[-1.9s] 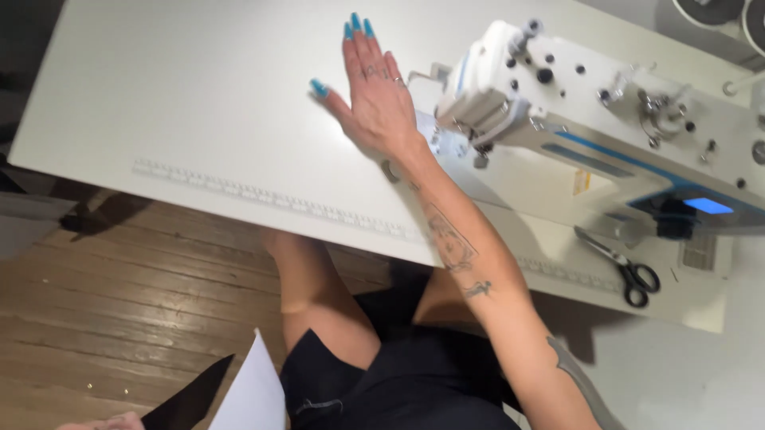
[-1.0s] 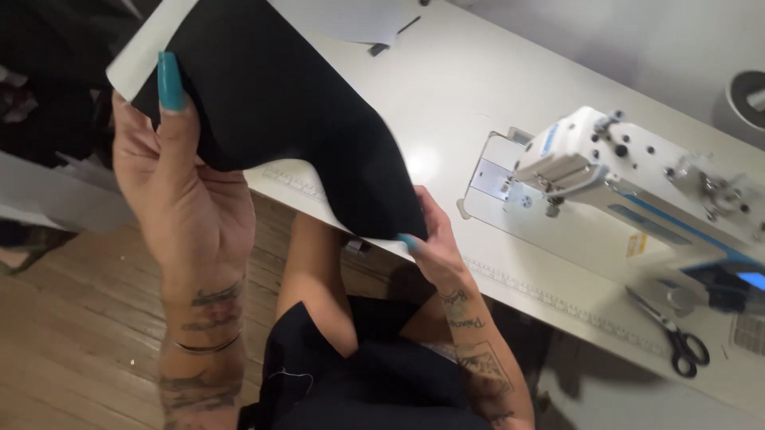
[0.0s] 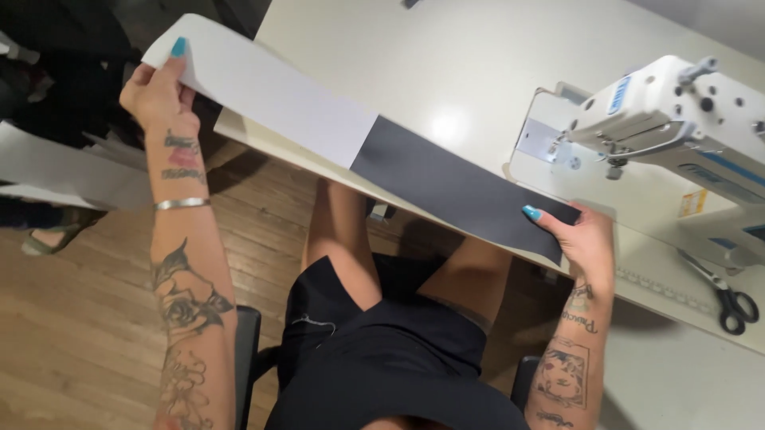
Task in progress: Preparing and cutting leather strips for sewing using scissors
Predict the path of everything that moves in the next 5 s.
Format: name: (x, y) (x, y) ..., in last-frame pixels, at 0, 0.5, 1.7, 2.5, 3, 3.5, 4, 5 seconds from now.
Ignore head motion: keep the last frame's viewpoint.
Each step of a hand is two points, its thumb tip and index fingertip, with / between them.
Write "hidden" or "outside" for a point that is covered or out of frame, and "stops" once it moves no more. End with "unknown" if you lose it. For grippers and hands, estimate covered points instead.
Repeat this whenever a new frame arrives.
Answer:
long black-and-white leather strip: (365, 146) (368, 145) (496, 213) (397, 148) (422, 178) (560, 197) (423, 225) (411, 221)
short white leather strip: outside outside (429, 134) (495, 212) (531, 258) (527, 240) stops
left hand: (181, 52)/(166, 64) (206, 8)/outside (377, 82)/(356, 107) (538, 198)/(534, 179) (564, 228)/(553, 230) (535, 210)/(532, 206) (534, 212)/(533, 208) (534, 206)/(537, 196)
right hand: (529, 206)/(546, 213) (531, 201)/(545, 212) (552, 228)/(570, 222) (559, 230)/(568, 229) (594, 238)/(599, 240) (586, 244)/(581, 250) (580, 249)/(577, 255) (576, 250)/(570, 256)

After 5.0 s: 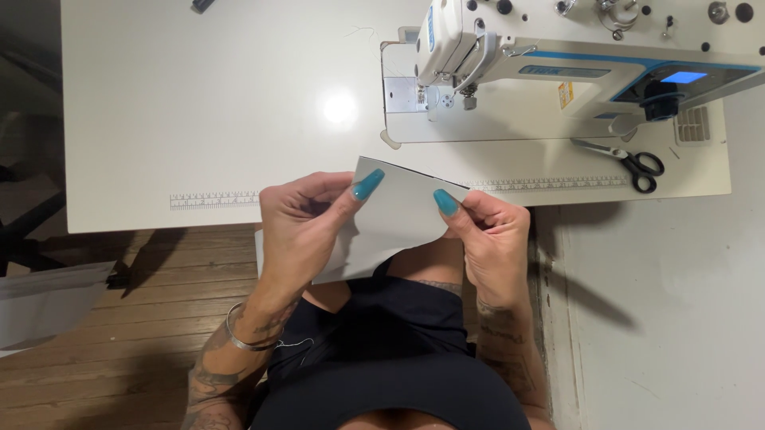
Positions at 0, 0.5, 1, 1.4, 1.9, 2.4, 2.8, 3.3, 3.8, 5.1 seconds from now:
long black-and-white leather strip: (261, 253) (263, 258) (261, 261) (264, 265) (264, 267) (149, 173) (134, 153) (138, 141) (165, 133) (176, 128)
short white leather strip: (388, 217) (395, 224) (395, 230) (416, 250) (480, 258) (328, 160) (339, 163) (339, 154) (330, 144) (308, 137)
left hand: (365, 186)/(366, 174) (370, 197)/(372, 185) (369, 203)/(371, 190) (396, 228)/(404, 215) (363, 280)/(357, 277) (203, 109)/(192, 112) (251, 213)/(241, 103) (243, 188)/(247, 115) (325, 192)/(329, 115) (397, 174)/(407, 130)
right hand: (446, 200)/(445, 207) (456, 204)/(452, 213) (451, 212)/(453, 205) (439, 228)/(433, 216) (579, 220)/(586, 214) (444, 156)/(449, 155) (440, 155)/(447, 153) (439, 155)/(446, 149) (419, 138)/(446, 138) (435, 154)/(450, 152)

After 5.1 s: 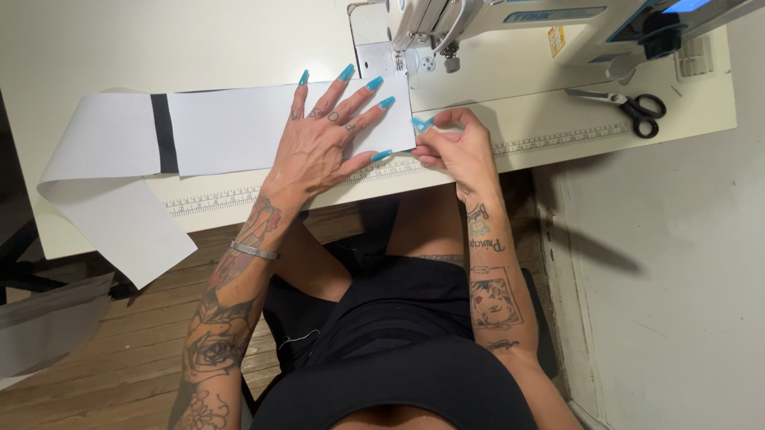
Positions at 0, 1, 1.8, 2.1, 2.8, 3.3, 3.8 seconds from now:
long black-and-white leather strip: (126, 137) (135, 121) (132, 121) (133, 116) (130, 122) (132, 124) (127, 146)
short white leather strip: (277, 127) (281, 109) (279, 109) (278, 110) (277, 112) (280, 112) (278, 123)
left hand: (379, 155)/(384, 105) (384, 138)/(391, 92) (383, 132)/(389, 84) (383, 130)/(389, 82) unknown
right hand: (418, 128)/(434, 124) (420, 128)/(444, 110) (419, 121)/(443, 101) (419, 117)/(443, 100) (416, 119)/(442, 102) (416, 121)/(441, 104) (438, 123)/(458, 108)

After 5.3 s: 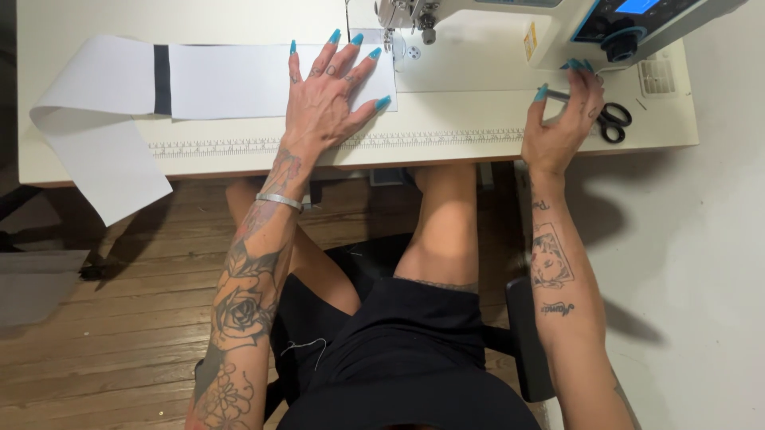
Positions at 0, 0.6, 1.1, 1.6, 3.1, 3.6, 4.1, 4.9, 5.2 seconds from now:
long black-and-white leather strip: (126, 79) (129, 79) (126, 69) (134, 67) hidden hidden (126, 74) outside (130, 2)
short white leather strip: (277, 81) (276, 76) (275, 71) (278, 66) hidden hidden (254, 36) (262, 2) (250, 3)
right hand: (549, 90)/(567, 69) (548, 91)/(559, 72) (551, 103)/(546, 90) (548, 97)/(553, 78) (540, 84)/(564, 64) (542, 88)/(561, 69) (543, 88)/(577, 67) (535, 84)/(585, 60) (533, 83)/(584, 58)

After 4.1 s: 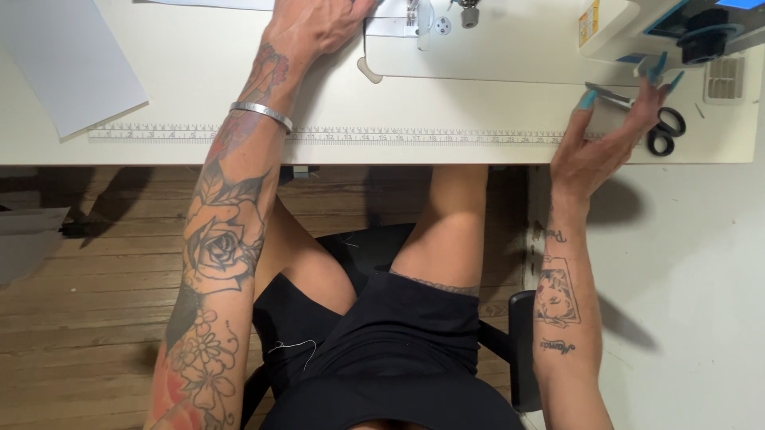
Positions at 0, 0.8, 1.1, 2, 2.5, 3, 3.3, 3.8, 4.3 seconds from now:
long black-and-white leather strip: (66, 54) outside outside (288, 197) (318, 234) (357, 281) (361, 263) (324, 277) (308, 276)
short white leather strip: (239, 4) outside outside (384, 147) (432, 178) (448, 211) (437, 218) (400, 216) (383, 206)
black-handled scissors: (648, 116) (648, 116) (648, 116) (648, 116) (648, 116) (648, 116) (655, 111) (639, 116) (494, 173)
left hand: (374, 5)/(353, 22) outside outside (390, 72)/(369, 72) (424, 134)/(406, 142) (442, 202)/(423, 204) (433, 212)/(418, 209) (380, 198)/(383, 193) (372, 191)/(369, 209)
right hand: (595, 99)/(644, 82) (588, 97)/(656, 72) (585, 93)/(655, 70) (554, 112)/(608, 79) (555, 114)/(604, 84) (621, 124)/(666, 99) (708, 134)/(712, 107) (671, 149)/(685, 135) (522, 216)/(521, 203)

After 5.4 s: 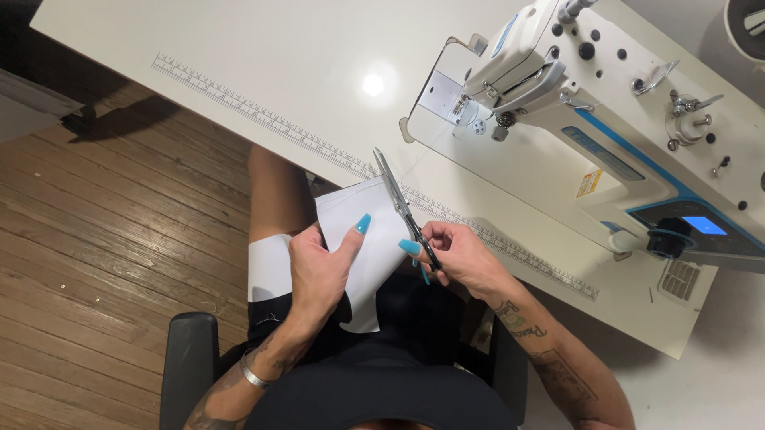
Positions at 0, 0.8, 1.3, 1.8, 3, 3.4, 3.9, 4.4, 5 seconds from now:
long black-and-white leather strip: (270, 277) (268, 273) (277, 267) (275, 265) (283, 264) (283, 266) (283, 270) stops
short white leather strip: (365, 245) (370, 246) (384, 256) (375, 246) (391, 265) (390, 264) (390, 268) (392, 264) (402, 278)
black-handled scissors: (409, 222) (404, 265) (474, 206) (485, 264) (477, 247) (484, 253) (494, 259) (471, 298) (460, 273)
left hand: (369, 223)/(360, 238) (369, 237)/(363, 250) (381, 245)/(369, 265) (371, 231)/(359, 256) (389, 252)/(386, 257) (383, 252)/(378, 266) (384, 254)/(374, 273) (389, 249)/(354, 276) (400, 266)/(361, 286)
right hand: (402, 247)/(417, 252) (422, 310)/(427, 321) (501, 257)/(457, 263) (501, 318)/(482, 310) (474, 276)/(502, 265) (484, 282)/(507, 270) (504, 282)/(520, 278) (470, 353)/(475, 338) (473, 326)/(453, 319)

